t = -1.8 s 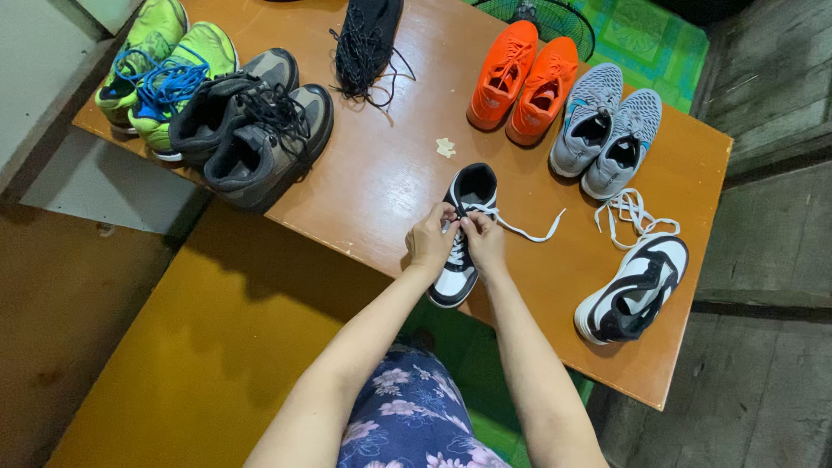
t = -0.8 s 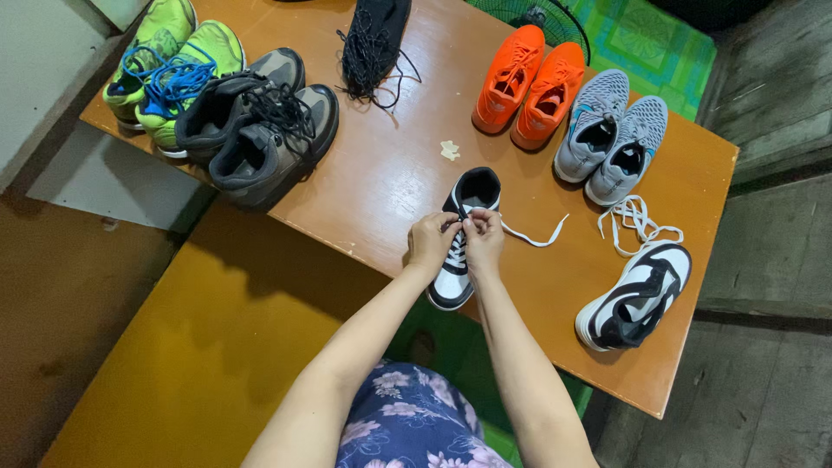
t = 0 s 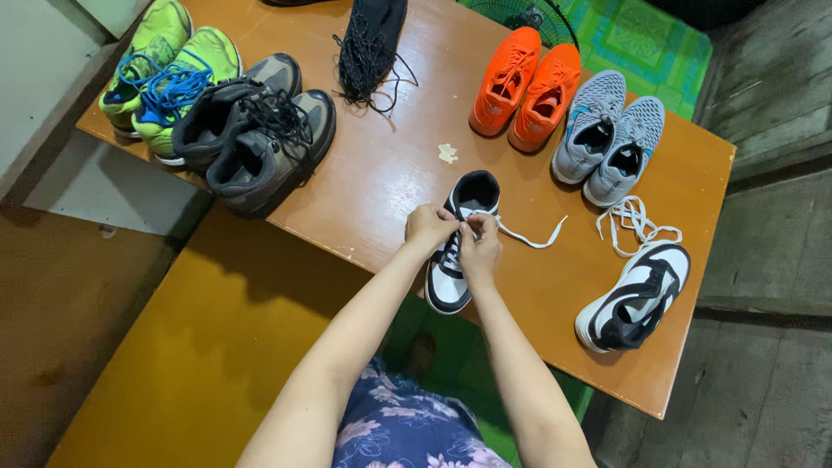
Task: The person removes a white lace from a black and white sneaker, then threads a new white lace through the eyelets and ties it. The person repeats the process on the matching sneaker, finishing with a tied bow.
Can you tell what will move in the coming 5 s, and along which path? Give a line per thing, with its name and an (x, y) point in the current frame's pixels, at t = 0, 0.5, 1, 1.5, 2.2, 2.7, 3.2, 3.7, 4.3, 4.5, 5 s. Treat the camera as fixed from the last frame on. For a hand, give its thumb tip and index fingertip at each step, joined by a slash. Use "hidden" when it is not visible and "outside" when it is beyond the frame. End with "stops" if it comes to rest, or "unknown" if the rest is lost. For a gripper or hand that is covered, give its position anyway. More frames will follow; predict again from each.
white shoelace: (472, 224) (472, 223) (466, 226) (466, 225) (469, 220) (462, 213) (461, 221) (461, 224) (460, 225) (453, 221) (449, 212)
left hand: (458, 224)/(451, 225) (455, 225)/(438, 214) (458, 220)/(442, 211) (456, 223)/(455, 221) (458, 224)/(462, 211) (447, 231)/(445, 218) (446, 231)/(443, 220) (442, 239)/(440, 238) (441, 237)/(442, 240) (439, 233)/(442, 235) (438, 223)/(442, 225)
right hand: (464, 225)/(470, 221) (463, 227)/(467, 225) (464, 222)/(474, 215) (464, 222)/(475, 214) (465, 222)/(474, 217) (455, 221)/(464, 210) (474, 236)/(473, 232) (452, 250)/(462, 237) (452, 248)/(458, 240) (454, 240)/(463, 233) (449, 236)/(449, 227)

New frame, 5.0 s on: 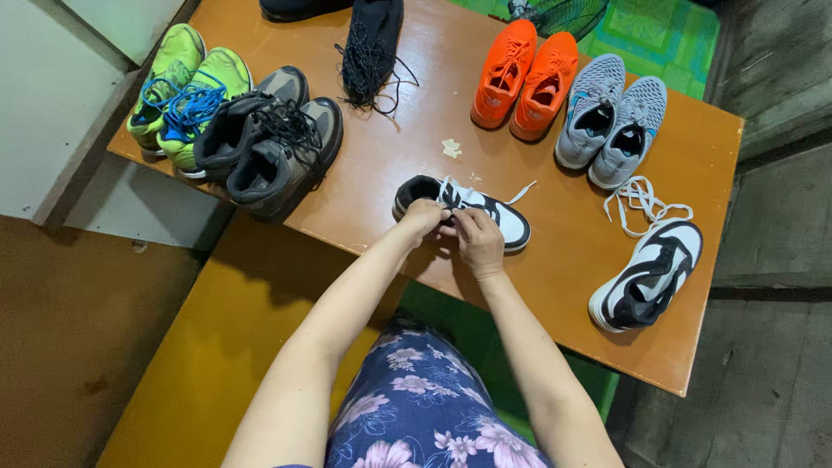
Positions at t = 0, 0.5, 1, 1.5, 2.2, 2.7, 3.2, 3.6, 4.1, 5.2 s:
white shoelace: (456, 199) (457, 196) (458, 195) (459, 195) (457, 194) (456, 194) (457, 192) (459, 191) (459, 193) (487, 223)
right hand: (456, 221)/(456, 211) (452, 225)/(457, 219) (449, 216)/(453, 214) (453, 221)/(458, 218) (454, 218)/(454, 215) (457, 213)/(461, 212) (455, 211)/(463, 210) (459, 211)/(463, 210) (455, 214)/(463, 211) (605, 220)/(612, 226)

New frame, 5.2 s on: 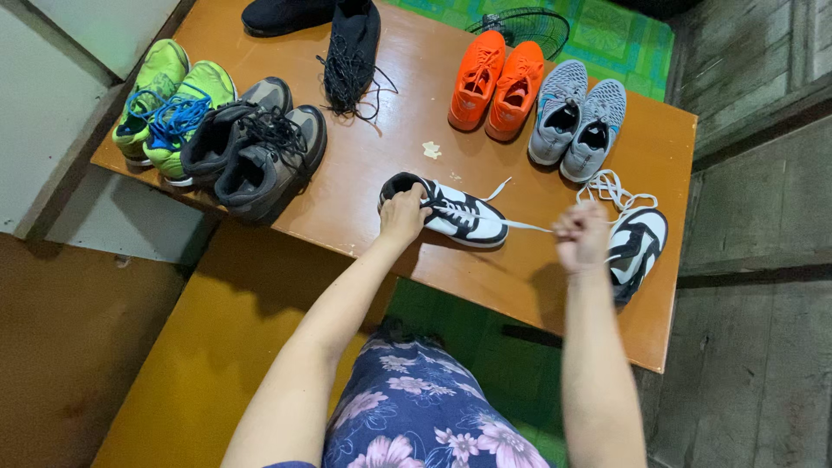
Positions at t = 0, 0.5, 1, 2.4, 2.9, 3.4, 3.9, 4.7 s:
white shoelace: (468, 214) (458, 206) (453, 206) (442, 190) (437, 189) stops
left hand: (430, 210)/(421, 196) (424, 184)/(442, 177) (422, 182)/(427, 182) (383, 179)/(385, 190) (383, 186)/(375, 183) (419, 209)/(420, 184) (418, 216)/(417, 195) (409, 187)/(413, 184)
right hand: (577, 206)/(583, 211) (472, 216)/(478, 193) (452, 230)/(456, 229) (479, 212)/(472, 221) (501, 210)/(512, 199) (442, 219)/(450, 191) (450, 220)/(456, 205) (474, 194)/(464, 196)

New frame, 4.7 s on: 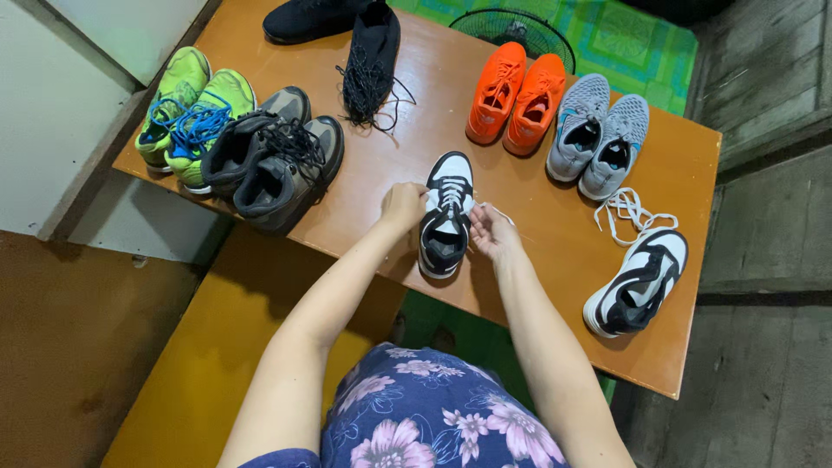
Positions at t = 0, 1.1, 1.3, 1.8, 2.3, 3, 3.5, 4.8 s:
left hand: (425, 195)/(428, 191) (443, 214)/(453, 184) (442, 205)/(444, 192) (445, 205)/(443, 207) (383, 188)/(373, 190) (431, 213)/(426, 214) (425, 181)/(436, 188) (445, 214)/(442, 207)
right hand: (489, 201)/(479, 203) (457, 205)/(458, 204) (452, 210)/(451, 216) (456, 211)/(455, 212) (528, 207)/(535, 219) (468, 223)/(468, 222) (483, 211)/(477, 219) (455, 208)/(451, 213)

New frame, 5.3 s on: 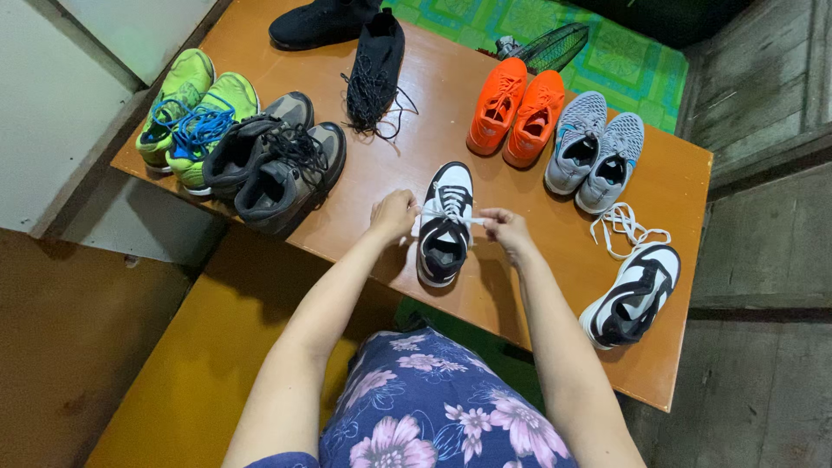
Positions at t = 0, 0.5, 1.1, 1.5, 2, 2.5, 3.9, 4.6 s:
left hand: (417, 209)/(410, 208) (417, 206)/(420, 212) (407, 212)/(411, 218) (405, 215)/(405, 231) (447, 220)/(433, 225) (437, 206)/(440, 206) (420, 184)/(421, 201) (433, 229)/(430, 203)
right hand: (483, 221)/(479, 214) (483, 212)/(473, 215) (483, 214)/(474, 212) (488, 221)/(484, 232) (452, 212)/(450, 216) (467, 203)/(460, 203) (492, 208)/(486, 213) (455, 239)/(471, 211)

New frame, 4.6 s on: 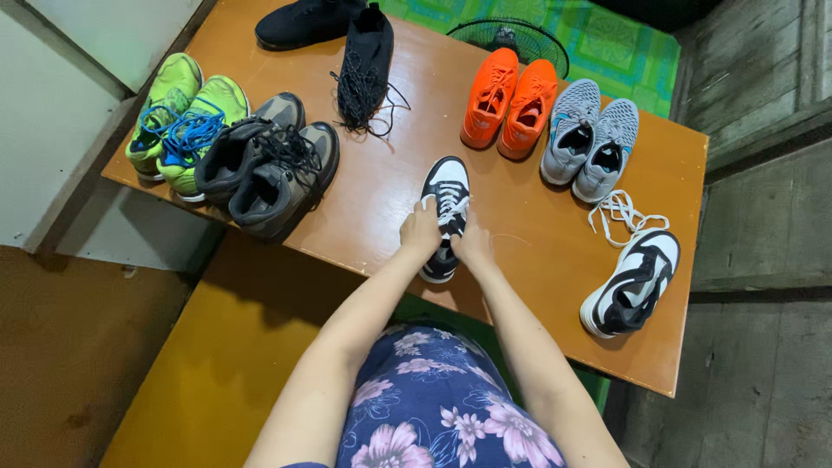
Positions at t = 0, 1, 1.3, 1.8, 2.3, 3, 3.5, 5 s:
black and white sneaker: (443, 220) (471, 178) (466, 176) (462, 180) (435, 128) (447, 97) stops
white shoelace: (447, 207) (491, 70) stops
black and white sneaker: (632, 283) (632, 283) (632, 283) (632, 283) (632, 283) (632, 283) (625, 281) (483, 210)
left hand: (432, 228)/(429, 202) (464, 189)/(451, 155) (467, 236)/(466, 217) (460, 233)/(458, 218) (437, 174)/(436, 170) (485, 201)/(488, 188) (528, 249)/(535, 239) (469, 235)/(488, 214)
right hand: (456, 238)/(471, 208) (490, 209)/(505, 188) (509, 228)/(506, 227) (487, 237)/(487, 229) (467, 253)/(465, 231) (620, 244)/(648, 221) (637, 300)/(658, 288) (566, 235)/(575, 227)

